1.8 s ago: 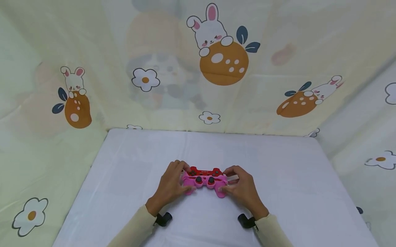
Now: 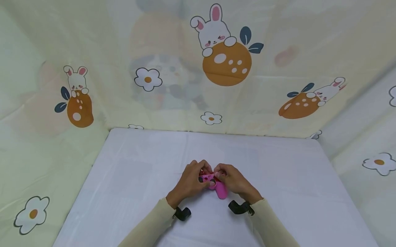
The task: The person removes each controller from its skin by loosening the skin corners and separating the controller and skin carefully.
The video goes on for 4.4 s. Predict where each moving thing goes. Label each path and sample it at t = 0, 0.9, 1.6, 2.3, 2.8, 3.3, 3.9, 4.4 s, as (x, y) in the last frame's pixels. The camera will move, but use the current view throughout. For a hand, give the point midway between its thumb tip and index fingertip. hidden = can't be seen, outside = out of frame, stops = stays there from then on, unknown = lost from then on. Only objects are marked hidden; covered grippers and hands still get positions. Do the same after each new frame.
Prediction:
left hand: (218, 176) (218, 177) (218, 177) (217, 178) (215, 180) (210, 178) stops
right hand: (221, 173) (221, 176) (222, 185) (223, 184) (220, 186) (217, 182) (209, 180) (209, 177)

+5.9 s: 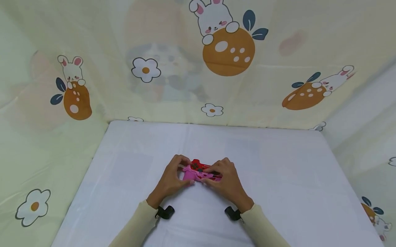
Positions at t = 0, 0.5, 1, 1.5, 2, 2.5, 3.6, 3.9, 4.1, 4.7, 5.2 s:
red game controller: (202, 169) (207, 170) (206, 170) (206, 169) (206, 167) (206, 165) (205, 165) (205, 166) (205, 166) (207, 164) (202, 159)
pink silicone controller skin: (201, 177) (206, 178) (205, 179) (206, 177) (206, 175) (206, 171) (206, 171) (206, 172) (206, 173) (207, 175) (211, 182)
right hand: (209, 175) (227, 179) (226, 181) (228, 183) (229, 181) (227, 177) (229, 178) (229, 179) (229, 179) (229, 177) (227, 180)

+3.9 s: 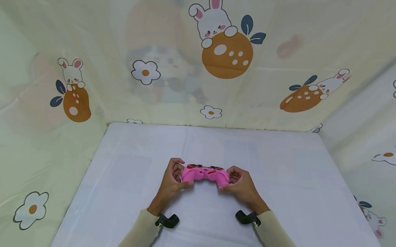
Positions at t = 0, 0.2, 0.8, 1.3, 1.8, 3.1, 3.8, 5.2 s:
pink silicone controller skin: (205, 174) (205, 174) (206, 176) (210, 184) (214, 189) (211, 195) (210, 196) (212, 193)
left hand: (196, 170) (196, 171) (197, 167) (200, 175) (200, 177) (196, 199) (194, 207) (197, 189)
right hand: (228, 181) (228, 181) (228, 179) (226, 182) (228, 174) (210, 178) (219, 174) (237, 186)

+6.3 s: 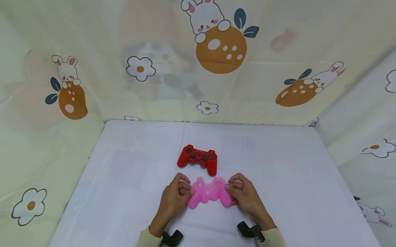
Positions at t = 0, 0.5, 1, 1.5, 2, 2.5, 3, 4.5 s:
red game controller: (198, 157) (198, 157) (198, 157) (198, 157) (198, 157) (198, 157) (199, 157) (232, 158)
left hand: (198, 184) (191, 184) (193, 184) (189, 192) (186, 186) (189, 167) (191, 160) (224, 159)
right hand: (232, 183) (233, 181) (233, 187) (233, 193) (237, 188) (227, 171) (218, 165) (252, 164)

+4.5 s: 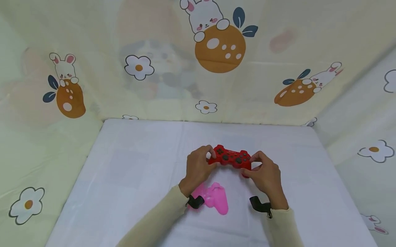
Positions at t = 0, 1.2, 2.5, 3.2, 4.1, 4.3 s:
red game controller: (231, 158) (254, 161) (271, 165) stops
left hand: (222, 159) (245, 157) (261, 159) (262, 159) (262, 157) (261, 155)
right hand: (251, 164) (273, 163) (289, 164) (290, 163) (292, 159) (289, 156)

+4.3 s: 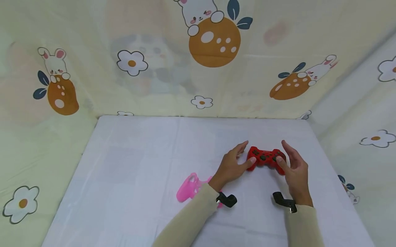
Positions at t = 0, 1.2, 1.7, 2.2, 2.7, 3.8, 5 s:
pink silicone controller skin: (199, 188) (199, 188) (199, 188) (199, 188) (200, 190) (201, 192) (190, 163)
left hand: (256, 148) (209, 163) (198, 171) (194, 177) (193, 181) (194, 181) (181, 156)
right hand: (283, 149) (237, 163) (227, 171) (221, 179) (221, 183) (223, 184) (213, 156)

